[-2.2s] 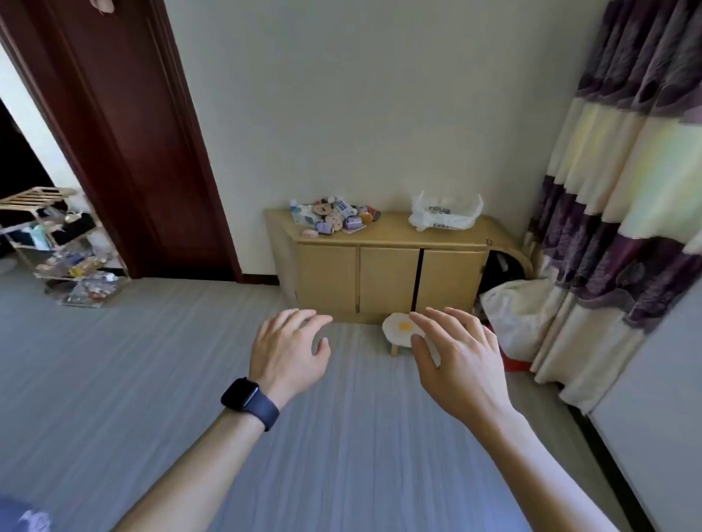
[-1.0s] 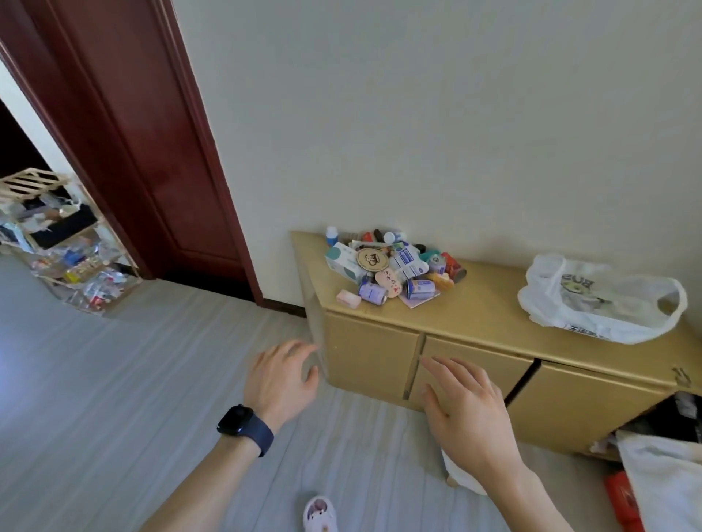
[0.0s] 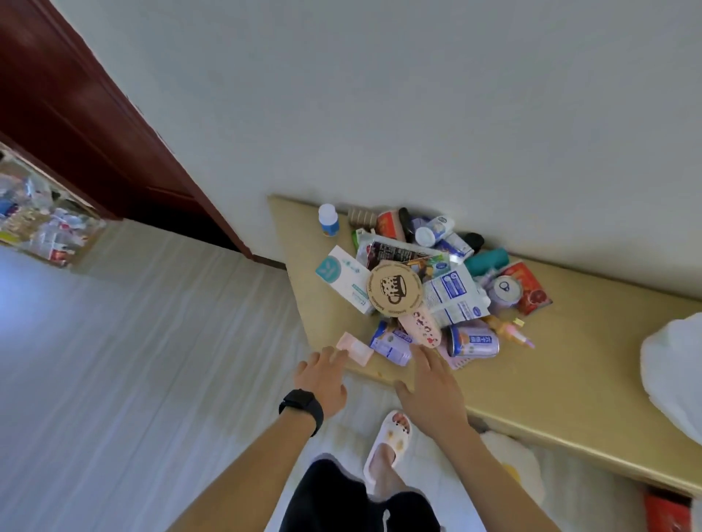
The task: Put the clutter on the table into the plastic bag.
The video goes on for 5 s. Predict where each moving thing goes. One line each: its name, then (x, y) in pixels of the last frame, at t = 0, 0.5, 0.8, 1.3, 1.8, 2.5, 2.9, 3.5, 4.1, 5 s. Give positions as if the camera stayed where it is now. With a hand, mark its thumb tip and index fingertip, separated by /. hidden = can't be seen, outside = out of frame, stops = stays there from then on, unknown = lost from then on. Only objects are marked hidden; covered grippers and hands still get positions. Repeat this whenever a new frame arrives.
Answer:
small pink box: (354, 349) (359, 363) (359, 361) (552, 397) (641, 398) outside outside stops
purple drink can: (393, 343) (380, 350) (395, 374) (642, 488) outside outside stops
pink oval patterned case: (420, 325) (420, 325) (420, 325) (420, 325) (420, 325) (420, 325) (420, 325) (418, 352) (416, 360) outside
purple drink can: (473, 341) (473, 341) (473, 341) (473, 341) (473, 341) (473, 341) (473, 341) (470, 342) (467, 356) outside
left hand: (343, 384)/(345, 350) (342, 378)/(349, 360) (362, 366)/(358, 347) (579, 417)/(576, 391) outside outside (605, 442)/(598, 408) (410, 375)/(409, 337) (409, 377)/(404, 349) outside
right hand: (399, 377)/(414, 344) (383, 387)/(396, 350) (387, 383)/(411, 370) (646, 502)/(671, 492) outside outside outside (489, 373)/(479, 338) (475, 378)/(485, 347) outside

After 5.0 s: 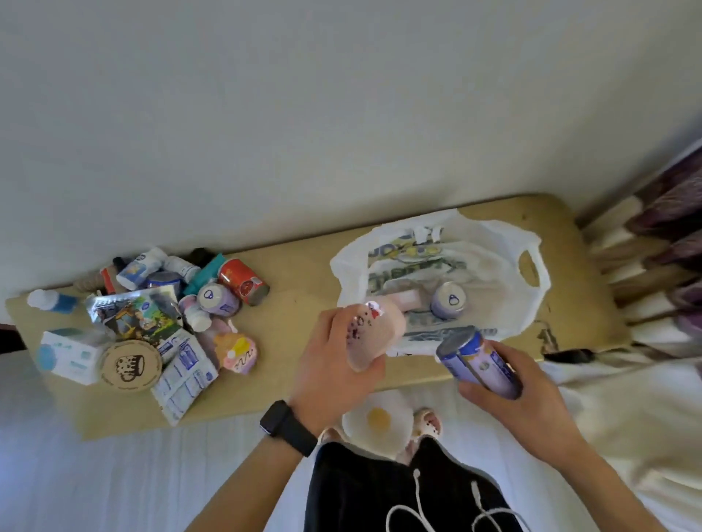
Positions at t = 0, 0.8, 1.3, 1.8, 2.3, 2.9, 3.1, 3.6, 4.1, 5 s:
pink oval patterned case: (374, 331) (402, 270) (402, 270) (402, 270) (402, 270) (402, 270) (402, 270) (402, 270) (402, 270) hidden
purple drink can: (479, 363) (502, 312) (455, 276) (465, 273) stops
cartoon snack packet with white and blue back: (184, 377) (184, 377) (184, 377) (184, 377) (184, 377) (183, 372) (170, 367) (198, 359) (344, 308) (440, 255)
orange cartoon pouch with straw: (234, 350) (234, 350) (234, 350) (234, 350) (234, 350) (232, 354) (235, 367) (313, 375) (456, 316) (422, 290)
white plastic bag: (441, 282) (441, 282) (441, 282) (441, 282) (441, 282) (441, 282) (441, 282) (441, 282) (441, 282) (415, 278)
left hand: (381, 358)/(359, 312) (439, 317)/(426, 296) (408, 348)/(416, 329) (315, 390)/(312, 357) (192, 415)/(170, 384) (178, 395)/(178, 372) (160, 391)/(166, 375) (193, 374)/(201, 369) (333, 328)/(343, 322) (425, 272)/(431, 250)
right hand: (461, 391)/(477, 353) (494, 330)/(515, 295) (469, 280)/(454, 260) (381, 395)/(371, 374) (233, 399)/(236, 367) (224, 377)/(229, 338) (216, 386)/(231, 357) (303, 363)/(302, 364) (458, 295)/(461, 309) (515, 286)/(528, 262)

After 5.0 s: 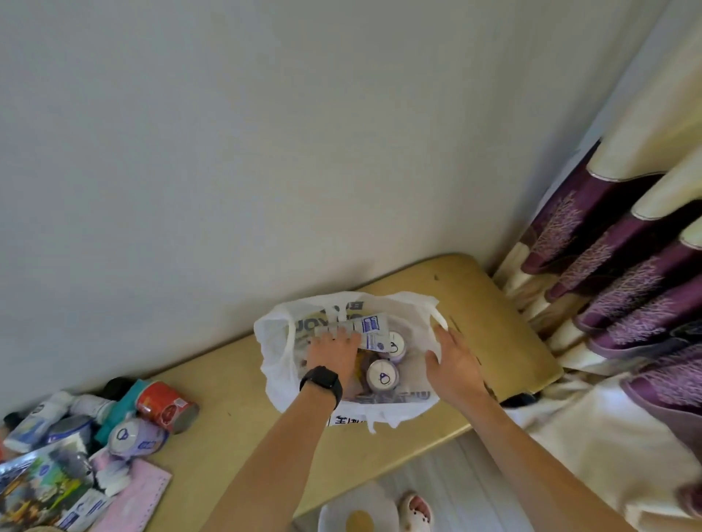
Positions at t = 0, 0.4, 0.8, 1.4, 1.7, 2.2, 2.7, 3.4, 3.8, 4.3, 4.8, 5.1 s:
orange cartoon pouch with straw: (355, 371) (344, 362) stops
pink spiral notebook: (134, 497) (134, 497) (134, 497) (134, 497) (122, 517) (178, 531) (198, 519) (346, 345) (322, 389) stops
round cork coaster: outside outside outside outside outside outside outside (282, 411) (351, 426) (343, 347) (317, 352) (317, 352)
white plastic bag: (351, 356) (365, 345) (365, 345) (365, 345) (365, 345) (365, 345) (365, 345) (365, 345) (365, 345) (359, 349) stops
left hand: (348, 355)/(352, 330) (345, 398)/(346, 370) (266, 502)/(268, 462) outside outside outside outside (253, 427)/(253, 413) (311, 417)/(310, 400) (275, 371)/(267, 350) (237, 451)/(228, 425) outside
right hand: (430, 352)/(437, 325) (433, 372)/(435, 337) (321, 488)/(312, 461) outside/(152, 494) outside/(145, 473) outside/(208, 505) (190, 531)/(202, 519) (358, 365)/(368, 336) (358, 429)/(367, 414) (357, 368)/(371, 346) (335, 471)/(322, 448) outside/(224, 517)

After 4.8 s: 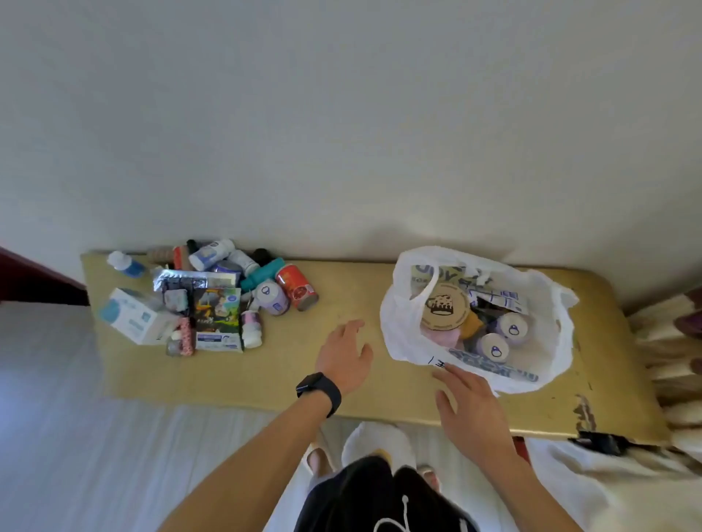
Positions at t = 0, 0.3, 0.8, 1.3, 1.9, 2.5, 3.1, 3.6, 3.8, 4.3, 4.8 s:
purple drink can: (271, 296) (271, 296) (267, 300) (300, 349) (343, 380) (507, 329) (426, 268) (421, 281) stops
small pink and white bottle: (251, 329) (251, 329) (251, 329) (250, 321) (298, 362) (446, 306) (434, 313) (434, 313) hidden hidden hidden
white plastic bag: (476, 318) (476, 318) (476, 318) (476, 318) (476, 318) (476, 318) (477, 317) (467, 315) (462, 324) (469, 324) (469, 324)
left hand: (368, 342)/(363, 321) (283, 412)/(282, 390) (220, 412)/(222, 382) (249, 342)/(256, 313) (300, 378)/(300, 345) (447, 320)/(451, 291) (403, 278)/(416, 269) (404, 292)/(413, 270) (405, 319)/(417, 285) (355, 365)/(348, 324) (241, 405)/(241, 373)
right hand: (440, 398)/(434, 376) (345, 401)/(338, 384) (253, 314)/(249, 283) (291, 358)/(288, 338) (333, 385)/(347, 359) (500, 332)/(529, 317) (421, 271)/(439, 256) (449, 337)/(459, 326) (479, 374)/(487, 375) (417, 383)/(420, 356) (282, 323)/(296, 295)

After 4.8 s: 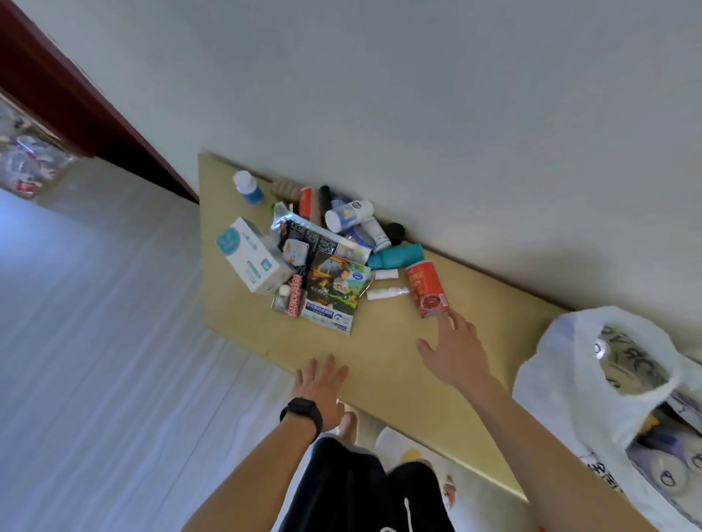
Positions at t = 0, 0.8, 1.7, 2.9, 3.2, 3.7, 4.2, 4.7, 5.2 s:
red can: (427, 289) (445, 366) outside (686, 498) stops
cartoon snack packet with white and blue back: (335, 292) (347, 298) (669, 465) (665, 456) outside (686, 466) (646, 431) (631, 428) (631, 428)
white plastic bag: (614, 411) (614, 411) (614, 411) (614, 411) (614, 411) (668, 440) (642, 427) (647, 438) (647, 438)
left hand: (343, 402)/(346, 362) (344, 305)/(332, 305) (681, 476)/(665, 451) (684, 482)/(669, 472) outside (686, 464)/outside (692, 523)/(679, 468) outside/(653, 494) (667, 473)/(674, 435)
right hand: (420, 338)/(439, 307) (431, 383)/(466, 381) outside outside outside outside outside outside outside

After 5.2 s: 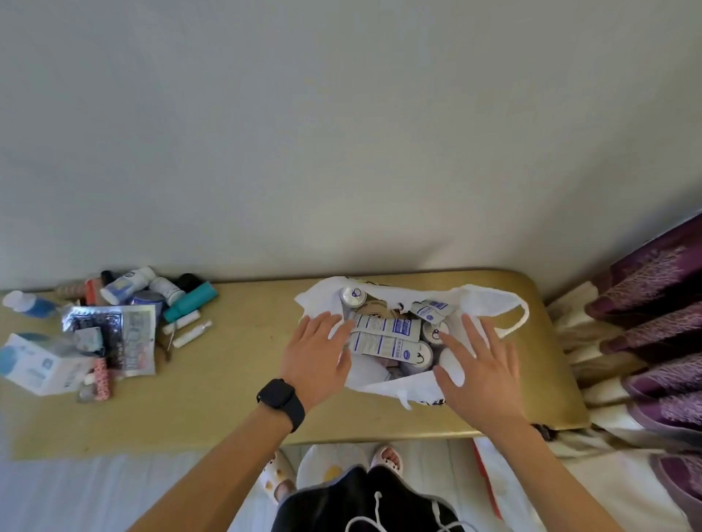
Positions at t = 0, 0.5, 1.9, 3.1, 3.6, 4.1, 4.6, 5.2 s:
slim white tube with nozzle: (192, 333) (192, 333) (122, 432) (341, 346) hidden hidden hidden hidden
white cylindrical stick: (182, 321) (182, 321) (182, 321) (182, 321) (182, 321) (182, 321) (182, 321) (205, 384)
white plastic bag: (404, 338) (404, 338) (404, 338) (404, 338) (407, 334) (418, 335) stops
left hand: (348, 349)/(352, 321) (195, 440)/(186, 410) (90, 414)/(97, 419) (336, 334)/(336, 331) (330, 314)/(339, 314) (317, 339)/(321, 311) (190, 437)/(187, 408) (156, 451)/(161, 417)
right hand: (437, 367)/(440, 334) (247, 432)/(240, 411) (172, 341)/(168, 332) (379, 334)/(395, 326) (382, 356)/(386, 354) (390, 372)/(388, 362) (227, 400)/(218, 389) (203, 383)/(193, 378)

